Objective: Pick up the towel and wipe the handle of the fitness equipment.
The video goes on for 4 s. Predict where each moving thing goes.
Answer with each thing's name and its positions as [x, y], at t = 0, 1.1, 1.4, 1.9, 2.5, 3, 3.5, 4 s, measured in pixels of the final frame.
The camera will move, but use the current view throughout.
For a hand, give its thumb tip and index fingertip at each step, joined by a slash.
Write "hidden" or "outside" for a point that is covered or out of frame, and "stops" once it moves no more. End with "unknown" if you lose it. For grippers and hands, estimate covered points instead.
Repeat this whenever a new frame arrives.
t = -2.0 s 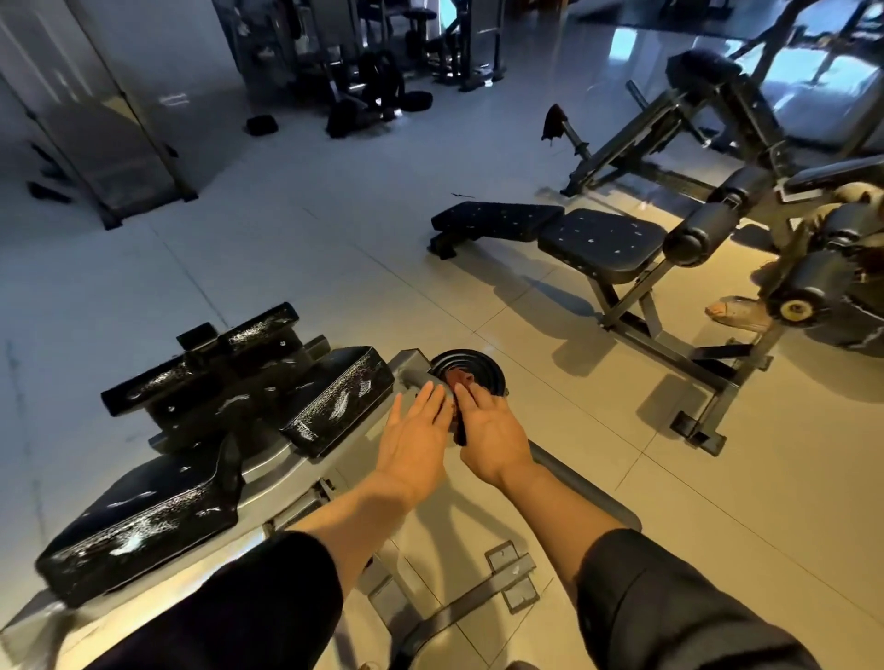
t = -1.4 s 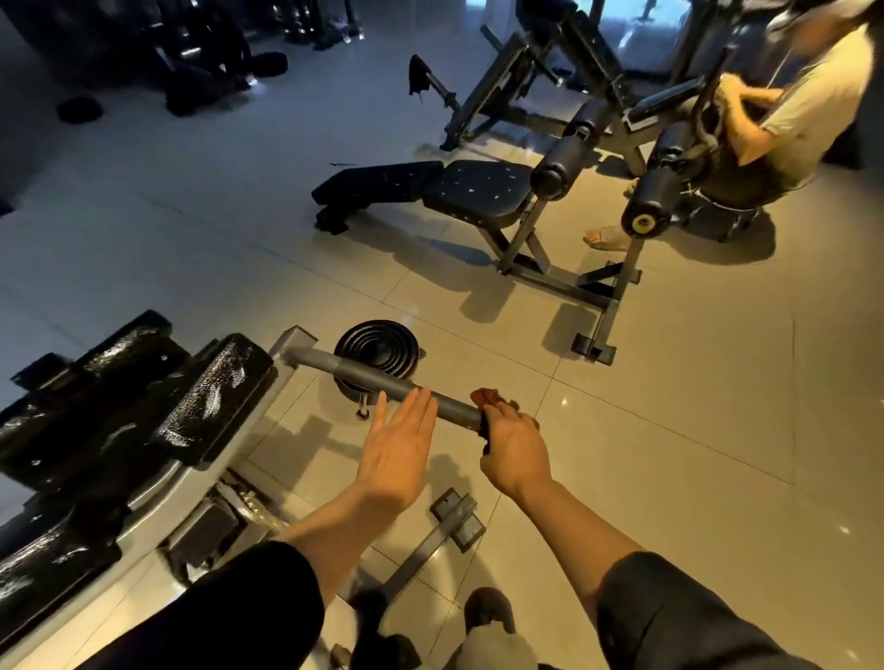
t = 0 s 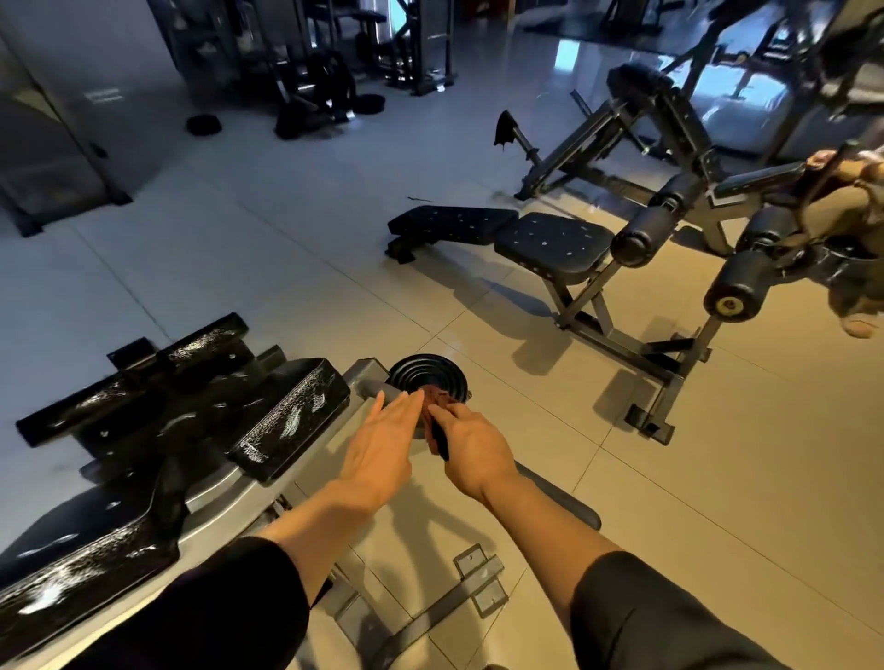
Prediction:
reddish-brown towel: [435, 412] [401, 442] [442, 450] [505, 481] [498, 477] [570, 517] [542, 494] [464, 458]
left hand: [393, 437]/[418, 373] [386, 444]/[369, 427] [445, 454]/[438, 443] [523, 491]/[514, 467] [531, 497]/[515, 471] [606, 549]/[600, 516] [535, 505]/[536, 478] [475, 460]/[487, 468]
right hand: [451, 446]/[432, 396] [485, 433]/[476, 424] [485, 439]/[464, 429] [542, 463]/[521, 468] [594, 496]/[566, 490] [589, 492]/[569, 488] [584, 469]/[569, 479] [520, 452]/[518, 474]

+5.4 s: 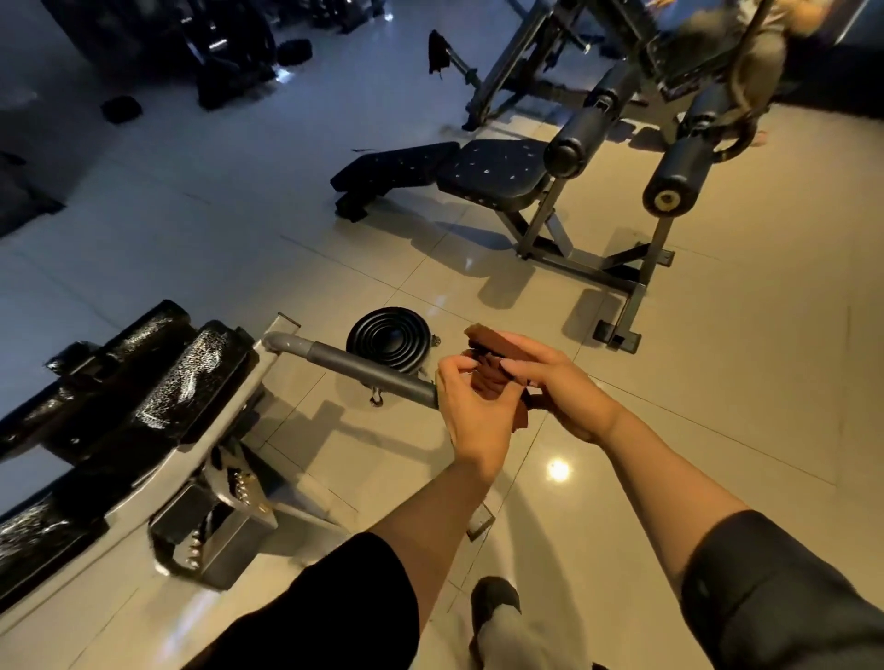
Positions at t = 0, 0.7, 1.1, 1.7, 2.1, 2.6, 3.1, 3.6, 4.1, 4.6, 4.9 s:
reddish-brown towel: [497, 369] [303, 353] [342, 362] [430, 397] [484, 371] [410, 346] [349, 371] [323, 326] [333, 337] [343, 337] [348, 342]
left hand: [521, 385]/[482, 365] [321, 400]/[301, 369] [377, 386]/[347, 360] [454, 425]/[449, 407] [465, 419]/[437, 400] [408, 359]/[391, 349] [375, 370]/[358, 358] [370, 367]/[327, 365] [384, 375]/[339, 360] [390, 378]/[358, 361] [418, 384]/[377, 372]
right hand: [502, 368]/[485, 339] [330, 379]/[296, 363] [353, 379]/[319, 350] [478, 429]/[427, 404] [498, 380]/[465, 369] [429, 347]/[383, 337] [381, 376]/[342, 388] [339, 317]/[299, 311] [351, 347]/[326, 338] [363, 347]/[365, 341] [364, 346]/[335, 343]

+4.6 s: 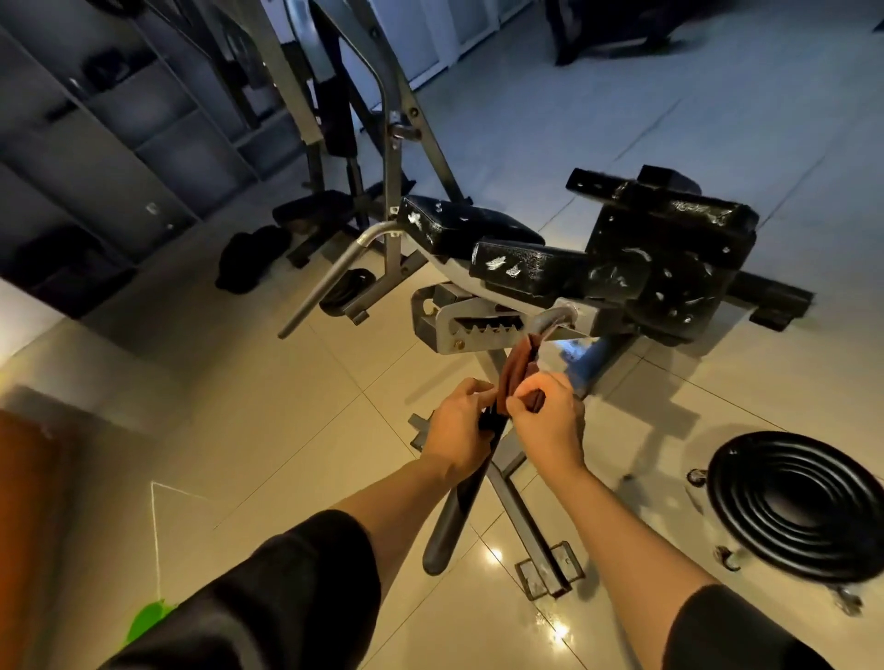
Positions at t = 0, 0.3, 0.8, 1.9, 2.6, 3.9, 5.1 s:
reddish-brown towel: [519, 373] [519, 380] [486, 435] [468, 506] [496, 544] [419, 523] [504, 341]
left hand: [491, 430]/[515, 397] [475, 460]/[489, 413] [441, 506]/[467, 471] [431, 543]/[441, 510] [414, 547]/[431, 510] [418, 552]/[412, 495] [518, 353]/[509, 317]
right hand: [514, 397]/[516, 397] [511, 397]/[519, 367] [472, 460]/[492, 418] [452, 521]/[474, 481] [481, 516]/[502, 491] [467, 517]/[468, 465] [541, 399]/[525, 340]

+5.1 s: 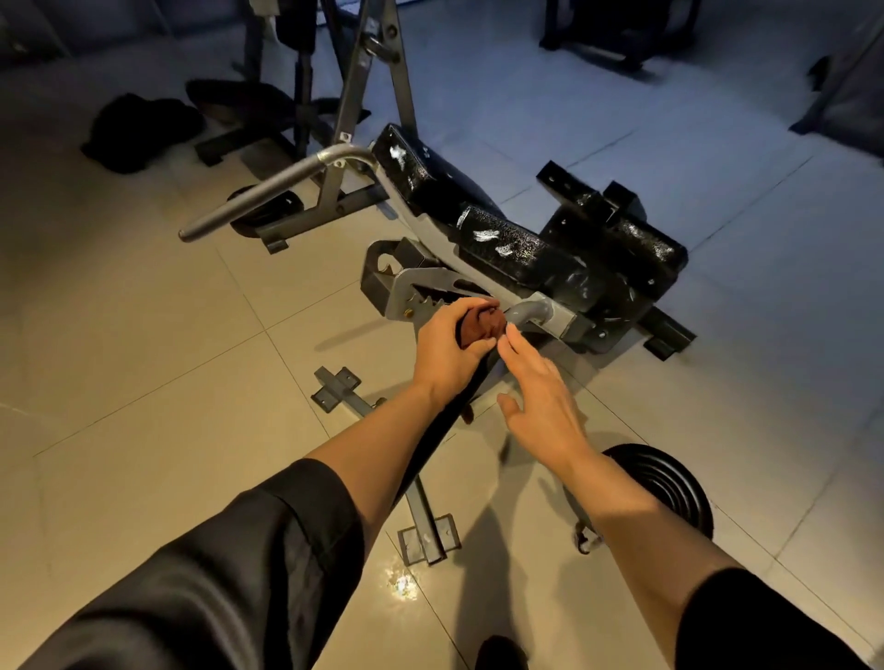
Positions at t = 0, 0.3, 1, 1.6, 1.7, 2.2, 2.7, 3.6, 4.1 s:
reddish-brown towel: [481, 327] [472, 355] [361, 538] [436, 412] [463, 417] [524, 415] [483, 409] [364, 534] [395, 477]
left hand: [492, 344]/[492, 303] [483, 377]/[480, 351] [356, 547]/[360, 547] [443, 424]/[435, 377] [463, 425]/[456, 377] [456, 420]/[474, 369] [433, 430]/[460, 395] [338, 528]/[359, 506] [400, 484]/[410, 435]
right hand: [503, 396]/[503, 332] [502, 416]/[504, 347] [423, 552]/[429, 481] [469, 444]/[455, 460] [521, 428]/[506, 434] [521, 421]/[541, 399] [471, 418]/[477, 405] [361, 561]/[358, 527] [388, 503]/[402, 454]

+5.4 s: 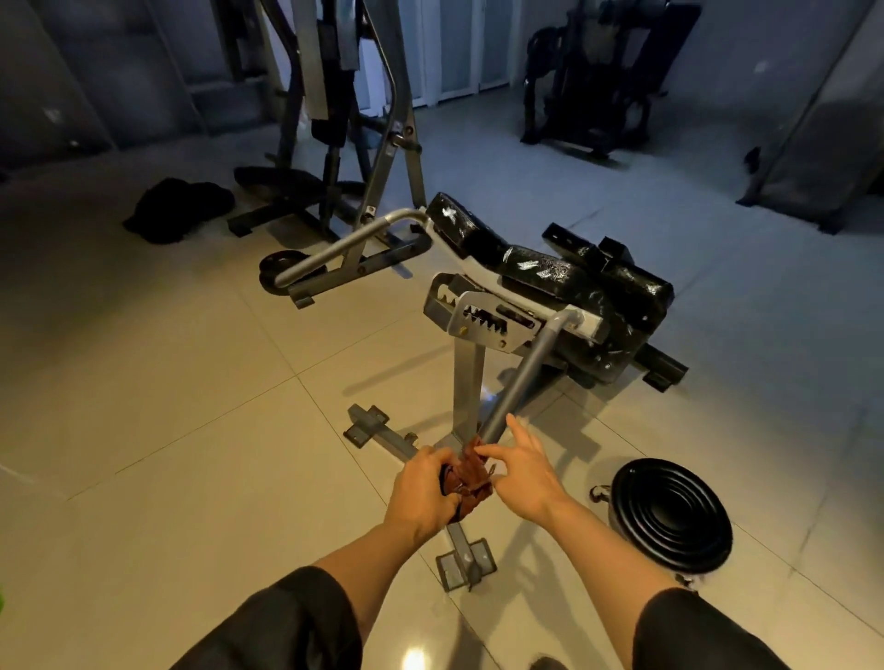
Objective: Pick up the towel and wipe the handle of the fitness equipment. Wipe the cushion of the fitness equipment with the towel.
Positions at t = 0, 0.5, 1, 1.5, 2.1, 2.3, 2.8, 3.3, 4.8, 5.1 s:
reddish-brown towel: [467, 479] [471, 284] [459, 194] [394, 204] [426, 175] [432, 184] [430, 198] [438, 208] [425, 203] [451, 221]
left hand: [459, 494]/[459, 472] [457, 244]/[470, 261] [453, 202]/[454, 185] [386, 210]/[398, 199] [397, 199]/[404, 193] [403, 211]/[415, 204] [408, 223]/[426, 190] [406, 224]/[427, 188] stops
right hand: [490, 471]/[471, 440] [451, 291]/[456, 256] [475, 183]/[475, 185] [377, 216]/[394, 200] [431, 197]/[428, 179] [430, 211]/[432, 187] [429, 217]/[425, 190] [435, 233]/[432, 210] [415, 225]/[421, 201] [440, 253]/[442, 225]

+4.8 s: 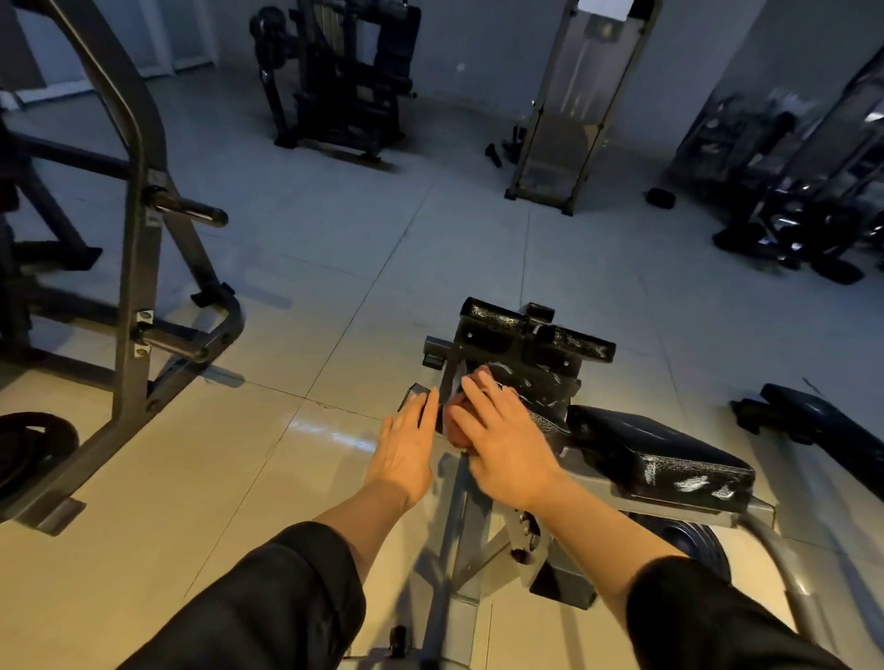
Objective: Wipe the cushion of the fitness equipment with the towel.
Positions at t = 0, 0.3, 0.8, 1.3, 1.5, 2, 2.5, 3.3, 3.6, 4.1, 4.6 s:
reddish-brown towel: [464, 412] [508, 421] [465, 405] [534, 404] [466, 381] [496, 394] [557, 442] [573, 468] [654, 445] [706, 479] [712, 489]
left hand: [417, 452]/[430, 381] [416, 455]/[428, 380] [418, 456]/[428, 380] [417, 455]/[431, 381] [417, 455]/[428, 380] [417, 457]/[431, 381] [412, 452]/[463, 394] [453, 502]/[499, 432] [612, 509]/[624, 431] [628, 537]/[641, 442] [667, 505]/[677, 430]
right hand: [469, 459]/[453, 408] [528, 488]/[497, 432] [477, 460]/[456, 406] [534, 460]/[531, 399] [448, 432]/[451, 382] [506, 455]/[489, 398] [551, 493]/[547, 440] [572, 521]/[564, 465] [660, 515]/[641, 449] [694, 533]/[658, 466] [673, 519]/[654, 460]

